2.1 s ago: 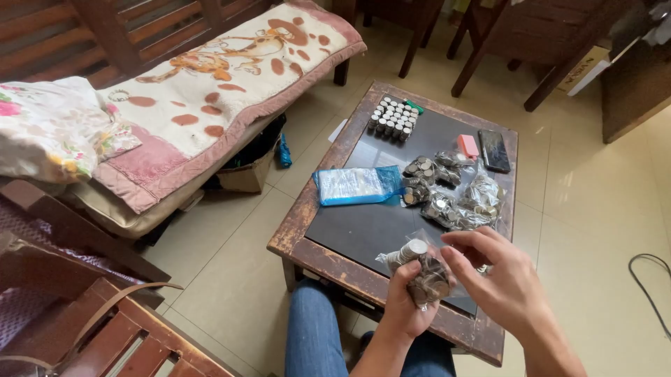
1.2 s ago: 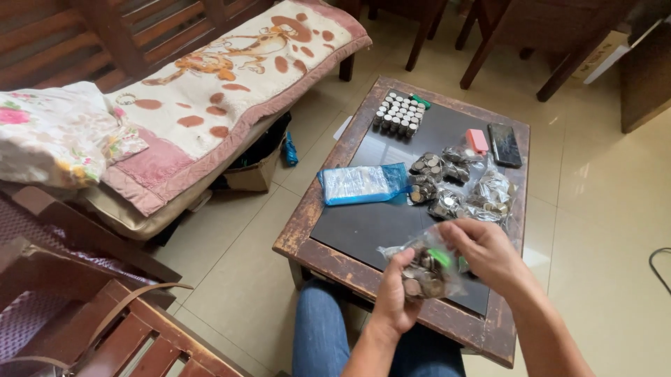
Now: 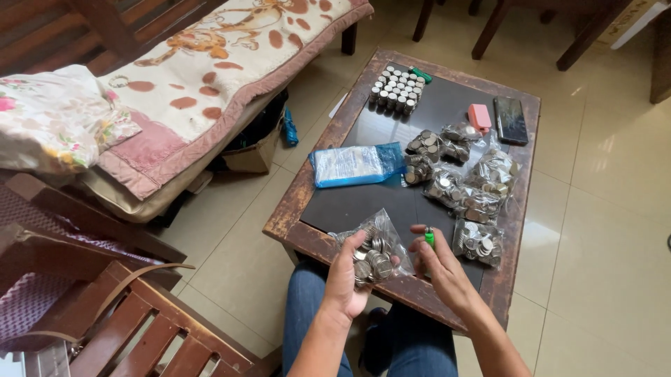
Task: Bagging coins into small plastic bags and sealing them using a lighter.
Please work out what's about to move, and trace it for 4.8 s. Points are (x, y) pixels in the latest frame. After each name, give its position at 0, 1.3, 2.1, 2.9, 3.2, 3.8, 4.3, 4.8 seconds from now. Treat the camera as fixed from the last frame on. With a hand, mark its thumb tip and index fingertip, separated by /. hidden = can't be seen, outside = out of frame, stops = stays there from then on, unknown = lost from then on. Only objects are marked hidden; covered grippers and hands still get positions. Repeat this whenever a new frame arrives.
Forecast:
clear plastic bag of coins: (371, 254) (377, 264) (379, 263) (383, 265) stops
bright green lighter: (429, 240) (408, 233) (409, 234) (418, 236) (421, 231) (426, 259) (435, 265) (437, 268)
left hand: (365, 232)/(381, 233) (374, 239)/(387, 242) (375, 236)/(389, 239) (375, 242)/(388, 243) (377, 246)/(390, 245) (380, 246)/(379, 236) (394, 252)/(398, 252) (389, 250)/(390, 247)
right hand: (422, 242)/(410, 231) (417, 209)/(404, 238) (415, 214)/(415, 241) (398, 229)/(410, 246) (405, 227)/(406, 230) (406, 255)/(406, 253) (416, 254)/(419, 266) (439, 242)/(423, 265)

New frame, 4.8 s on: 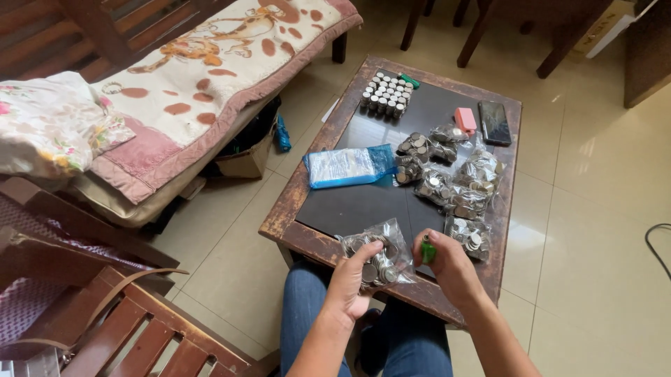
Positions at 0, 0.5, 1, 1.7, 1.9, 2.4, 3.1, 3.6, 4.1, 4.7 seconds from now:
clear plastic bag of coins: (382, 259) (383, 260) (385, 261) (387, 261) (388, 261) (387, 258) (385, 260) (390, 262) (382, 269) (409, 268)
bright green lighter: (428, 250) (421, 246) (418, 243) (421, 245) (419, 244) (431, 245) (439, 267) (466, 275) (442, 294) (488, 267)
left hand: (383, 243)/(383, 241) (383, 241)/(390, 243) (386, 242)/(390, 243) (386, 242)/(390, 244) (387, 242)/(390, 244) (388, 242)/(391, 244) (364, 246)/(388, 235) (367, 257)/(391, 234) (349, 269)/(383, 226) (390, 240)/(422, 249)
right hand: (430, 234)/(415, 257) (425, 234)/(418, 256) (421, 230)/(416, 253) (423, 232)/(427, 254) (423, 232)/(424, 254) (410, 247)/(409, 244) (416, 266)/(420, 271) (437, 274)/(439, 249) (415, 276)/(422, 265) (456, 267)/(450, 264)

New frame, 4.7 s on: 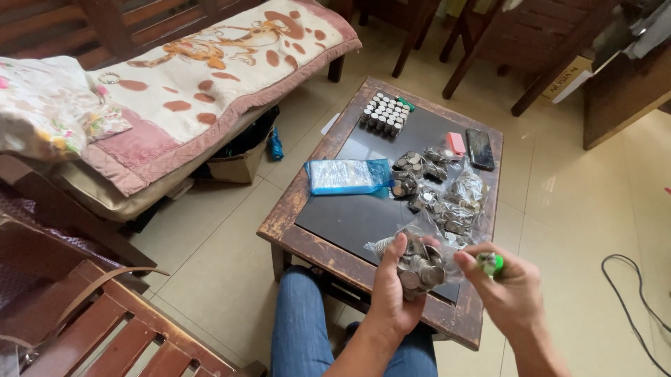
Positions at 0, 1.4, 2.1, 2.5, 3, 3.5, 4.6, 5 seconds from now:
clear plastic bag of coins: (417, 262) (386, 257) (387, 257) (387, 255) (386, 254) (383, 252) (390, 267) (393, 272)
bright green lighter: (489, 263) (422, 251) (422, 252) (423, 258) (424, 264) (424, 274) (441, 249) (439, 241)
left hand: (402, 235)/(431, 244) (381, 227)/(386, 234) (383, 224)/(390, 237) (384, 222)/(390, 234) (381, 221)/(387, 233) (377, 224)/(383, 229) (390, 242)/(395, 246) (401, 252)/(404, 257)
right hand: (460, 262)/(453, 260) (426, 238)/(416, 263) (424, 237)/(412, 262) (426, 244)/(413, 266) (426, 251)/(416, 273) (428, 258)/(427, 282) (415, 246)/(415, 255) (415, 237)/(418, 251)

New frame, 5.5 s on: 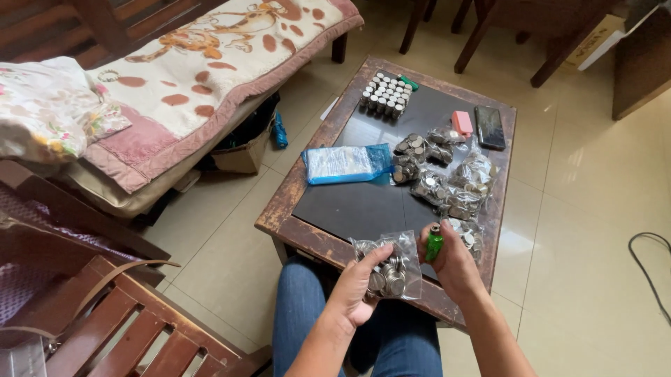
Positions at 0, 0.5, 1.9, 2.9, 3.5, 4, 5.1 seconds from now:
bright green lighter: (433, 243) (426, 244) (425, 249) (433, 261) (440, 226) (431, 235) (421, 244)
right hand: (443, 222)/(424, 243) (428, 231)/(425, 256) (428, 232)/(428, 258) (437, 242)/(422, 267) (417, 232)/(419, 241) (435, 226)/(414, 238) (428, 229)/(422, 252)

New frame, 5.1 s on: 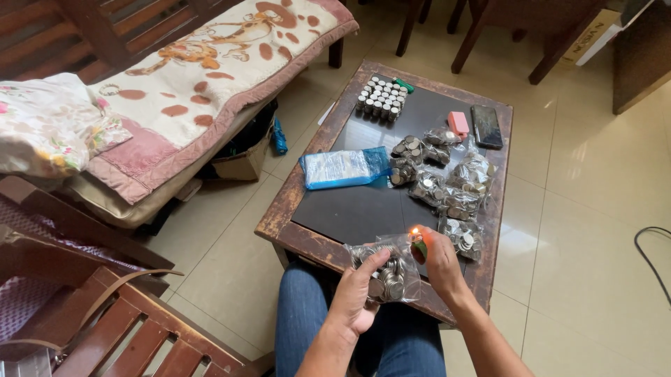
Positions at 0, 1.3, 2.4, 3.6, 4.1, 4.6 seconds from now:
clear plastic bag of coins: (389, 273) (377, 261) (372, 268) (357, 232) (356, 233) (361, 236)
bright green lighter: (418, 245) (414, 224) (405, 238) stops
left hand: (389, 250)/(392, 245) (377, 241)/(376, 236) (364, 252)/(375, 239) (356, 227)/(348, 219) (347, 225)/(332, 216) (361, 219)/(360, 210)
right hand: (424, 231)/(419, 253) (391, 228)/(397, 237) (403, 242)/(412, 243) unknown

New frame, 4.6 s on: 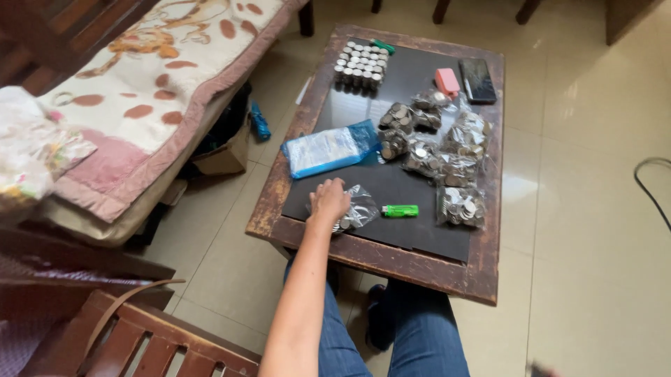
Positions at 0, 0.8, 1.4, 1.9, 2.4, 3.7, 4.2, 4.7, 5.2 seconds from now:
clear plastic bag of coins: (348, 212) (337, 219) (332, 221) stops
blue utility knife: hidden (495, 298) (357, 212) (353, 208) (362, 222) hidden hidden hidden hidden
clear plastic strip: hidden hidden hidden hidden hidden (357, 188) (359, 197) (359, 197) (362, 208)
left hand: (345, 194)/(342, 184) (331, 193)/(346, 195) (336, 192)/(350, 191) (336, 198)/(351, 186) (336, 198)/(349, 183) (354, 180)/(354, 181) (339, 192)/(338, 192) stops
right hand: (530, 353)/(511, 342) (487, 307)/(497, 283) (363, 230)/(358, 202) (359, 229)/(353, 202) (378, 249)/(366, 216) unknown

